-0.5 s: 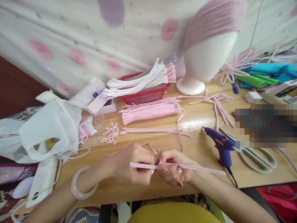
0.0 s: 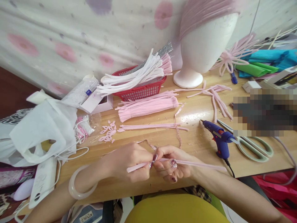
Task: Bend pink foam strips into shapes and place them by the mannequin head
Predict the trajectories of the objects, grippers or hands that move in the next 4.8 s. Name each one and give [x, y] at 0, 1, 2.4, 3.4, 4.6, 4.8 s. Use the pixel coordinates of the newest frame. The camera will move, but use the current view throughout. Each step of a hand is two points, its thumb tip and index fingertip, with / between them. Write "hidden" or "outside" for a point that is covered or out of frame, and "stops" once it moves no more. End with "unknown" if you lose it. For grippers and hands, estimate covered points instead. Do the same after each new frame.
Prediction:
pink pipe cleaner strip: [166, 161] [169, 163] [158, 150] [159, 159] [168, 172] [170, 172]
left hand: [144, 166]/[138, 172] [147, 164]/[141, 173] [152, 143]/[143, 153] [160, 160]/[159, 168] [150, 157]/[150, 167] [149, 156]/[146, 168]
right hand: [156, 159]/[160, 168] [162, 160]/[167, 164] [164, 155]/[169, 165] [166, 162]/[171, 174] [159, 170]/[163, 178] [161, 170]/[166, 180]

